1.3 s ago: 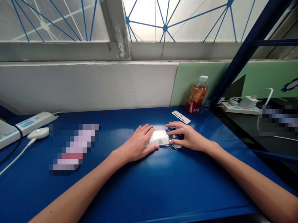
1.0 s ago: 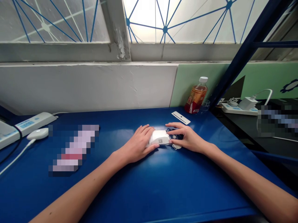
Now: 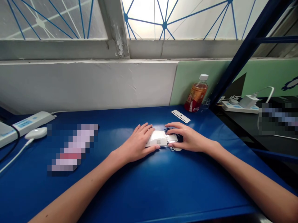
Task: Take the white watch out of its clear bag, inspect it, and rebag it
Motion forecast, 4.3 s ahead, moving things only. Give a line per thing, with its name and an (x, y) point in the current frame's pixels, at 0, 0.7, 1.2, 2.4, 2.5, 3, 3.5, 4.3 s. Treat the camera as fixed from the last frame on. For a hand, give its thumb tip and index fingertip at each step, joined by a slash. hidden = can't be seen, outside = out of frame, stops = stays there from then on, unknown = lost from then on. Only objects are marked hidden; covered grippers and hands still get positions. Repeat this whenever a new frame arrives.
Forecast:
white wristwatch: (172, 138) (179, 129) (179, 130) (157, 124) (158, 126) stops
clear plastic bag with white card and round tag: (159, 139) (161, 141) (162, 142) (148, 136) stops
left hand: (159, 147)/(157, 130) (163, 150)/(160, 136) (162, 150)/(159, 137) (162, 129)/(169, 136) (162, 130)/(169, 137) (162, 132)/(171, 140) (163, 133)/(173, 140) (164, 131)/(175, 141)
right hand: (171, 145)/(166, 137) (174, 127)/(179, 133) (178, 121)/(172, 126) (157, 108)/(144, 109) (156, 112)/(144, 113) (158, 111)/(146, 114) (159, 109)/(145, 114) (158, 112)/(144, 116)

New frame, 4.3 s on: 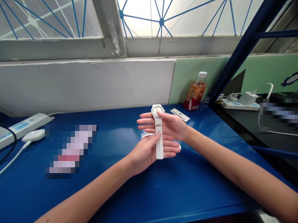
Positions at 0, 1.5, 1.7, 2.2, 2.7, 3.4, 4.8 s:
left hand: (163, 131)/(174, 140) (164, 131)/(171, 135) (162, 131)/(173, 138) (167, 135)/(173, 139) stops
right hand: (156, 112)/(142, 116) (159, 102)/(159, 113) (158, 105)/(149, 112) (155, 112)/(145, 111) (157, 109)/(145, 111) (160, 106)/(144, 110) (158, 108)/(144, 114)

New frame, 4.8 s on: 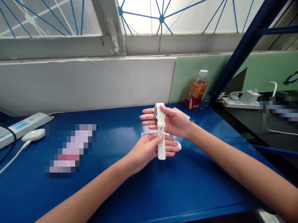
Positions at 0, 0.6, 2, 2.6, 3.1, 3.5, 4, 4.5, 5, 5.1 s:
white wristwatch: (161, 126) (163, 117) (159, 126) (159, 125) (149, 118) (161, 131) (174, 127) (172, 131) (169, 134) (168, 134)
clear plastic bag with white card and round tag: (155, 135) (155, 135) (155, 135) (155, 135) (155, 135) (155, 135) (163, 142) (161, 138) stops
left hand: (168, 134)/(173, 139) (152, 124)/(168, 134) (167, 131)/(170, 137) (165, 128)/(169, 137) (152, 126)/(152, 124) (157, 136)/(161, 128) (167, 153)/(163, 127) (160, 142)/(160, 130) (160, 145)/(160, 132) (160, 145)/(160, 132)
right hand: (158, 106)/(144, 113) (168, 99)/(158, 100) (159, 103)/(142, 111) (165, 96)/(143, 110) (165, 103)/(156, 104) (162, 127)/(159, 127) (179, 121)/(176, 123) (177, 125)/(174, 128) (171, 131)/(169, 132) (171, 131)/(169, 130)

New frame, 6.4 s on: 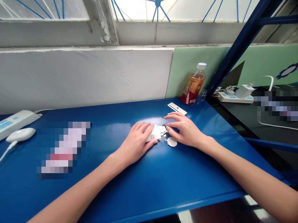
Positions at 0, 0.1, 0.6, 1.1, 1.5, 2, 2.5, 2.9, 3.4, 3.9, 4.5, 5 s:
white wristwatch: (162, 130) (162, 130) hidden hidden hidden hidden hidden hidden hidden hidden (162, 134) (157, 136)
clear plastic bag with white card and round tag: (157, 133) (157, 133) (157, 134) (157, 135) (155, 135) (155, 135) (154, 136) (155, 135) (157, 136) (156, 126) (161, 139) (158, 139)
left hand: (157, 140)/(156, 128) (156, 140)/(155, 127) (157, 142)/(157, 128) (156, 142)/(156, 128) (156, 142)/(153, 126) (155, 142)/(153, 127) (155, 142)/(154, 127) (157, 143)/(154, 127) (158, 144)/(157, 127) (147, 132)/(150, 118) (162, 155)/(159, 122) (159, 154)/(153, 125)
right hand: (168, 129)/(165, 131) (169, 130)/(167, 134) (168, 139)/(159, 137) (171, 127)/(166, 131) (163, 136)/(156, 133) (159, 145)/(155, 132) (157, 146)/(156, 131) (163, 136)/(157, 130) (169, 129)/(158, 128) (171, 124)/(165, 122) (166, 121)/(165, 125) (164, 144)/(158, 124)

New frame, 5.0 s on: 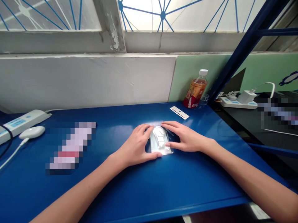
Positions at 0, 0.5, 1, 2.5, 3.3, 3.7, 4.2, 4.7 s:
clear plastic bag with white card and round tag: (160, 141) (160, 141) (160, 141) (158, 135) stops
left hand: (161, 156)/(156, 127) (161, 156)/(156, 127) (162, 157)/(155, 127) (153, 140)/(152, 128) (152, 150)/(148, 127) (151, 149)/(147, 125) (151, 150)/(147, 128) (153, 147)/(153, 129)
right hand: (167, 146)/(160, 126) (169, 155)/(161, 125) (168, 155)/(162, 124) (167, 136)/(166, 128) (167, 146)/(162, 125) (168, 145)/(162, 124) stops

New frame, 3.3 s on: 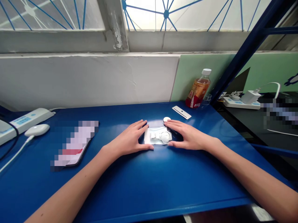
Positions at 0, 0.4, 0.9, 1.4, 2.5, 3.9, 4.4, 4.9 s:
left hand: (154, 149)/(150, 126) (153, 148)/(150, 125) (153, 149)/(149, 127) (155, 146)/(155, 128) (154, 135)/(156, 125) (153, 150)/(151, 127) (155, 147)/(154, 127) (155, 150)/(150, 126)
right hand: (169, 146)/(164, 124) (170, 145)/(164, 123) (170, 143)/(164, 122) (169, 143)/(165, 122) (171, 128)/(167, 123) (167, 147)/(162, 125) stops

